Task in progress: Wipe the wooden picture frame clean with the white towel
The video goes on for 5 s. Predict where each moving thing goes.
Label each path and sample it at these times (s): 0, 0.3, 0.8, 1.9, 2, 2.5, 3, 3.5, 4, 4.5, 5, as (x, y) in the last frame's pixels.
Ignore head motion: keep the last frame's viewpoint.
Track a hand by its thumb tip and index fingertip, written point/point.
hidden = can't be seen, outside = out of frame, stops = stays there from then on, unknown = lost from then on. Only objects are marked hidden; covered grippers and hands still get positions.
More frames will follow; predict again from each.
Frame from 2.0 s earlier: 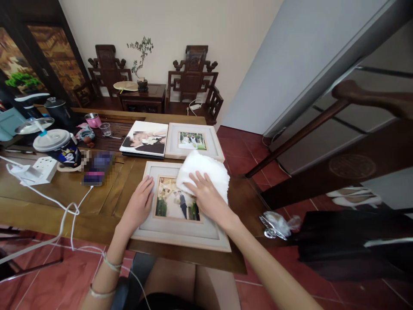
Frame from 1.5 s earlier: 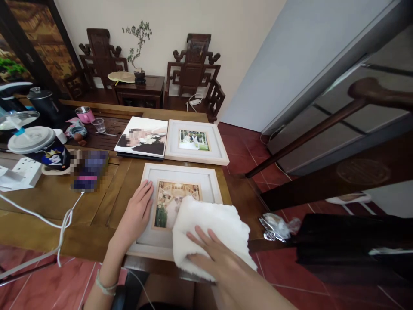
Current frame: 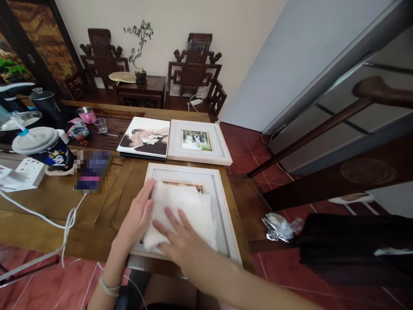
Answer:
white towel: (181, 218) (211, 237) (221, 240) (201, 251) (189, 235) (176, 168) (230, 176) (236, 221) (235, 221) (215, 196) (215, 219)
left hand: (152, 199)/(155, 181) (154, 199)/(160, 186) stops
right hand: (174, 253)/(158, 243) (213, 281)/(180, 269) (217, 276)/(189, 267) (213, 300)/(169, 282) (193, 275)/(158, 261) (175, 184)/(156, 177) (233, 195)/(207, 188) (248, 260)/(206, 242) (240, 262)/(204, 238) (213, 223)/(186, 205) (223, 255)/(191, 238)

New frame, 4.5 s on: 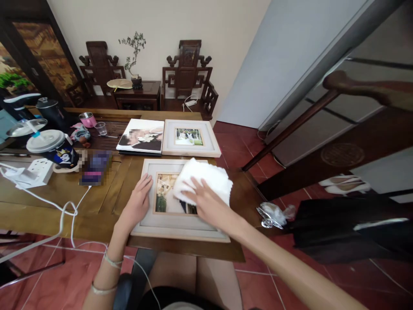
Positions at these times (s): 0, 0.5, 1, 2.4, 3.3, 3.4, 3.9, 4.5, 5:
white towel: (203, 183) (204, 202) (192, 171) (174, 199) (199, 216) (209, 216) (202, 216) (207, 162) (194, 160)
left hand: (147, 192)/(156, 179) (147, 191)/(156, 179) (147, 191)/(156, 179) (142, 192)/(146, 172) (153, 191)/(157, 180) stops
right hand: (202, 205)/(179, 192) (210, 230)/(183, 219) (192, 192)/(172, 179) (163, 228)/(144, 213) (195, 247)/(175, 243) (204, 243)/(183, 243) (187, 243)/(177, 242) (203, 174)/(187, 167) (189, 171)/(180, 174)

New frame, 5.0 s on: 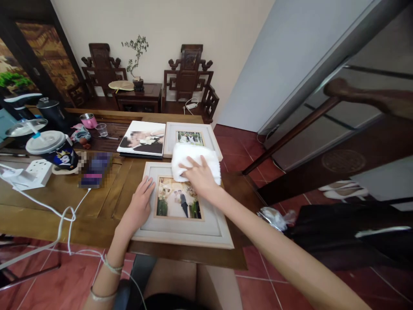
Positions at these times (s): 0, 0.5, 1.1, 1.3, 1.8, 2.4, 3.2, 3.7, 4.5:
white towel: (196, 164) (236, 225) (205, 168) (207, 185) (206, 192) (215, 236) (205, 200) (197, 179) (187, 214)
left hand: (146, 198)/(158, 183) (147, 196)/(158, 182) (150, 194)/(158, 183) stops
right hand: (191, 175)/(182, 178) (245, 253)/(211, 248) (209, 184)/(190, 173) (209, 205)/(189, 195) (208, 212)/(187, 201) (225, 267)/(188, 262) (206, 227)/(182, 219) (196, 198)/(174, 189) (193, 241)/(162, 235)

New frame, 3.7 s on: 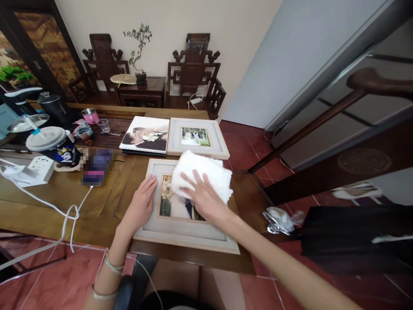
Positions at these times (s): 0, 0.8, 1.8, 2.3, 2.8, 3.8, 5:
white towel: (202, 178) (191, 215) (214, 225) (203, 224) (230, 184) (234, 195) (213, 230)
right hand: (200, 198)/(178, 188) (198, 243)/(165, 236) (204, 259)/(184, 247) (195, 253)/(176, 248) (229, 205)/(205, 194) (235, 220)/(208, 210) (213, 269)/(183, 247)

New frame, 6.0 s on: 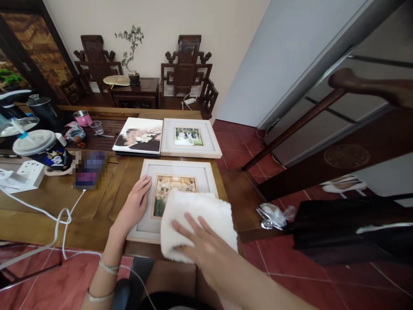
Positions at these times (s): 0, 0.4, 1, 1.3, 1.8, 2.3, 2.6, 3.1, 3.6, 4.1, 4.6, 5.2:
white towel: (197, 225) (198, 167) (189, 210) (193, 166) (192, 236) (171, 172) (173, 207) (175, 220) (221, 227) (244, 232) (202, 163) (213, 166)
left hand: (148, 192)/(156, 182) (148, 191)/(156, 181) (148, 192)/(156, 181) (148, 192)/(156, 181) (149, 192)/(156, 180) (146, 192)/(143, 171) (140, 193)/(143, 172) (146, 191)/(152, 180) (151, 194)/(156, 182) stops
right hand: (208, 256)/(171, 247) (194, 186)/(177, 176) (189, 236)/(159, 224) (186, 183)/(170, 172) (202, 272)/(165, 271) (159, 189)/(146, 177) (157, 239)/(145, 223) (166, 250)/(149, 245) (211, 255)/(187, 251) (231, 259)/(206, 246) (194, 178)/(181, 167) (206, 178)/(195, 177)

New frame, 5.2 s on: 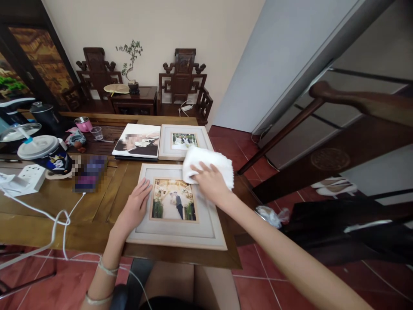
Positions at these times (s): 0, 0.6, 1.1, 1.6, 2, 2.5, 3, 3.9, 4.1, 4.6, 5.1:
white towel: (208, 169) (217, 209) (208, 191) (204, 189) (202, 191) (199, 190) (202, 210) (192, 195) (189, 234) (186, 171) (185, 236)
right hand: (201, 180)/(191, 179) (218, 235)/(191, 229) (199, 213)/(187, 203) (210, 212)/(185, 198) (199, 214)/(183, 205) (203, 215)/(179, 204) (207, 236)/(180, 230) (191, 217)/(169, 211) (201, 266)/(163, 266) (185, 188)/(166, 177) (195, 274)/(158, 270)

